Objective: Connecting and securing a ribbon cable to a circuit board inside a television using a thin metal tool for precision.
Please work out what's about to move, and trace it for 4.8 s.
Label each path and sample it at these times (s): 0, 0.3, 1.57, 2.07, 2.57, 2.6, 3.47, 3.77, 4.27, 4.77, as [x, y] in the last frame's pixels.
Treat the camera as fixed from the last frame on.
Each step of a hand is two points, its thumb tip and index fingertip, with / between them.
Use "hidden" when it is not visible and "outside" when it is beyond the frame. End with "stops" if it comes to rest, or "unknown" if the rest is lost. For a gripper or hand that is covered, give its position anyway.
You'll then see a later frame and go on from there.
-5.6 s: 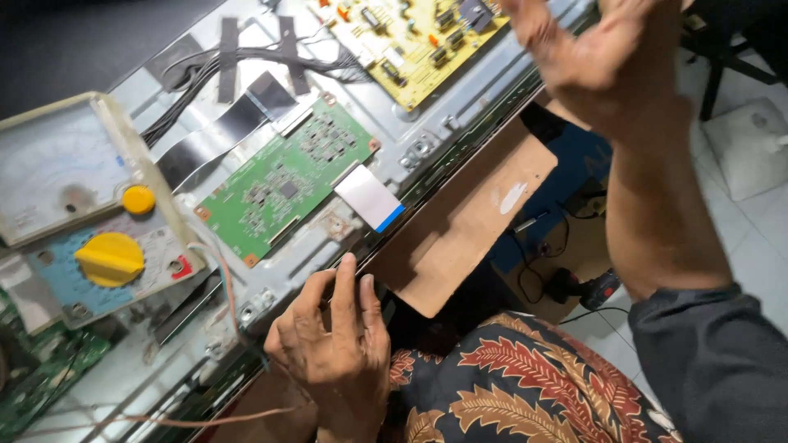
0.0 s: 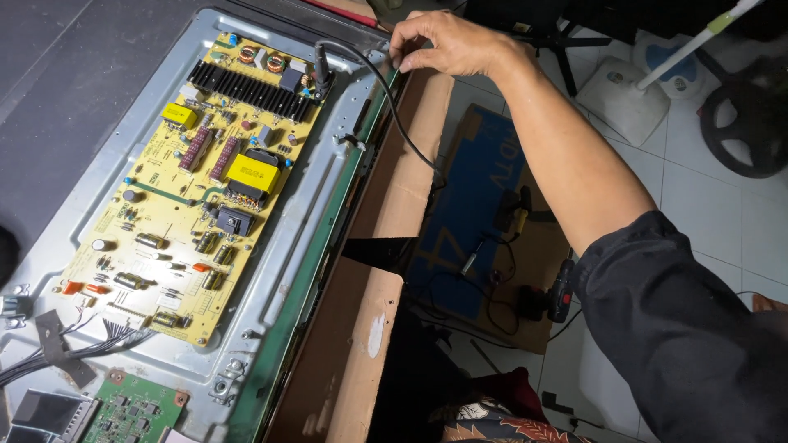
white ribbon cable with blue tip: [182, 438] [182, 438] [182, 438] outside outside outside outside stops
long narrow green circuit board: [327, 240] [338, 241] [383, 219] [263, 333] [263, 331] [263, 331] [263, 331] [263, 331] [277, 322] [312, 278]
right hand: [400, 66]/[394, 61] [402, 63]/[398, 62] [478, 47]/[480, 59] outside/[232, 442] [140, 436]/[135, 418] [138, 434]/[129, 420] [282, 410]/[286, 402] [262, 435]/[253, 397] [290, 422]/[297, 400] [298, 409]/[305, 390]

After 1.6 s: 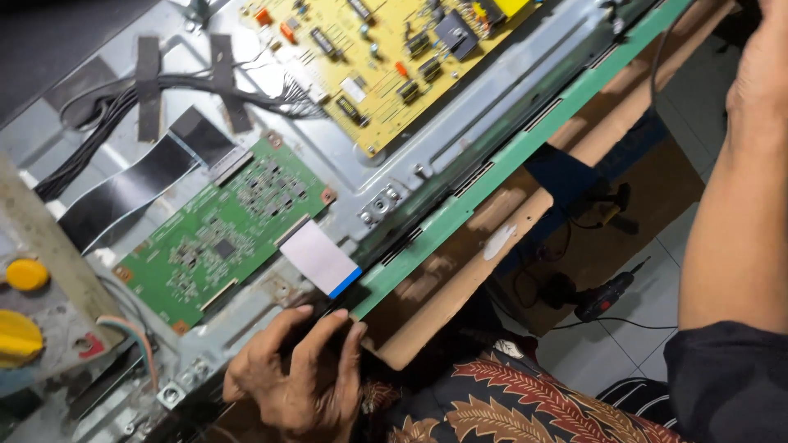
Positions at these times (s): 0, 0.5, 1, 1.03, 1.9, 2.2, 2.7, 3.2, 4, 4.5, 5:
white ribbon cable with blue tip: [320, 258] [317, 258] [294, 225] [294, 222] [315, 259] [315, 259] [315, 259] [314, 258] [311, 256] stops
long narrow green circuit board: [542, 130] [500, 164] [496, 162] [496, 162] [496, 162] [496, 162] [503, 163] [515, 142] stops
left hand: [358, 320]/[340, 315] [349, 328]/[302, 314] [353, 325]/[306, 309] [352, 325]/[307, 309] [346, 324]/[316, 306] [329, 328]/[308, 306] [306, 340]/[327, 300] [288, 270]/[280, 254] [306, 308]/[324, 284] [327, 311]/[325, 289] [321, 316]/[319, 292]
right hand: outside [370, 281]/[363, 261] [299, 205]/[299, 185] [295, 202]/[294, 184] [412, 258]/[406, 253] [394, 270]/[392, 230] [406, 273]/[416, 257] [409, 266]/[418, 252] [404, 267]/[417, 255] [412, 267]/[420, 257] [412, 267]/[422, 255]

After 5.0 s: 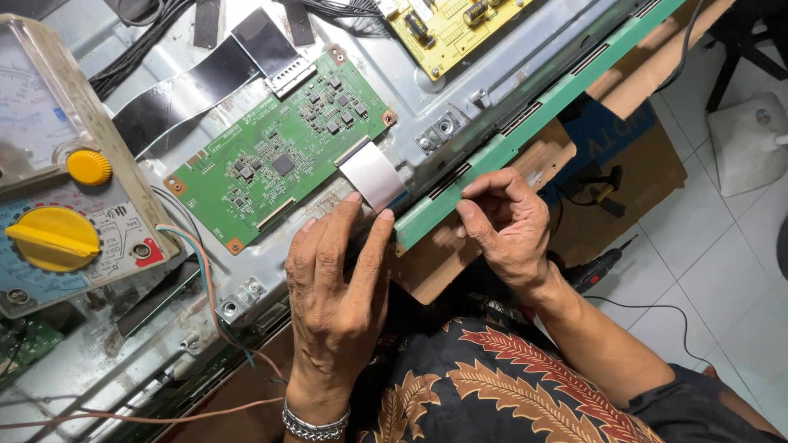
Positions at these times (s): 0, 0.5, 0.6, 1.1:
long narrow green circuit board: [576, 81] [575, 82] [576, 81] [560, 77]
right hand: [460, 206]/[468, 196] [462, 205]/[469, 196] [463, 203]/[469, 194] [456, 181]/[452, 163]

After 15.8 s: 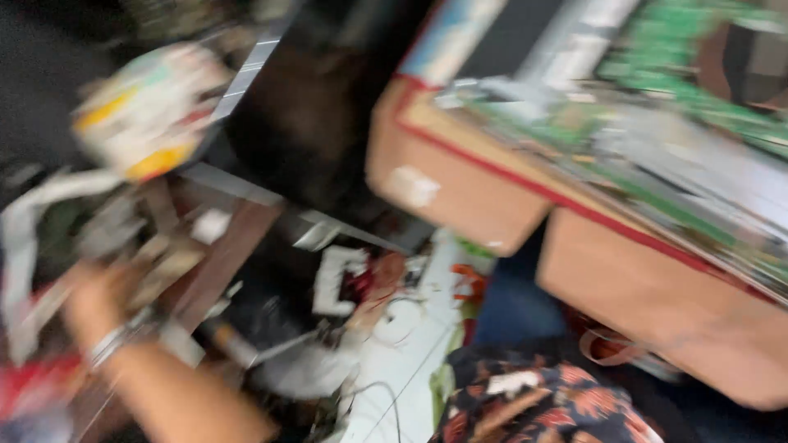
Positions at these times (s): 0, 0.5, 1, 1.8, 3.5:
left hand: [105, 277]/[134, 272] [82, 276]/[76, 279] unknown

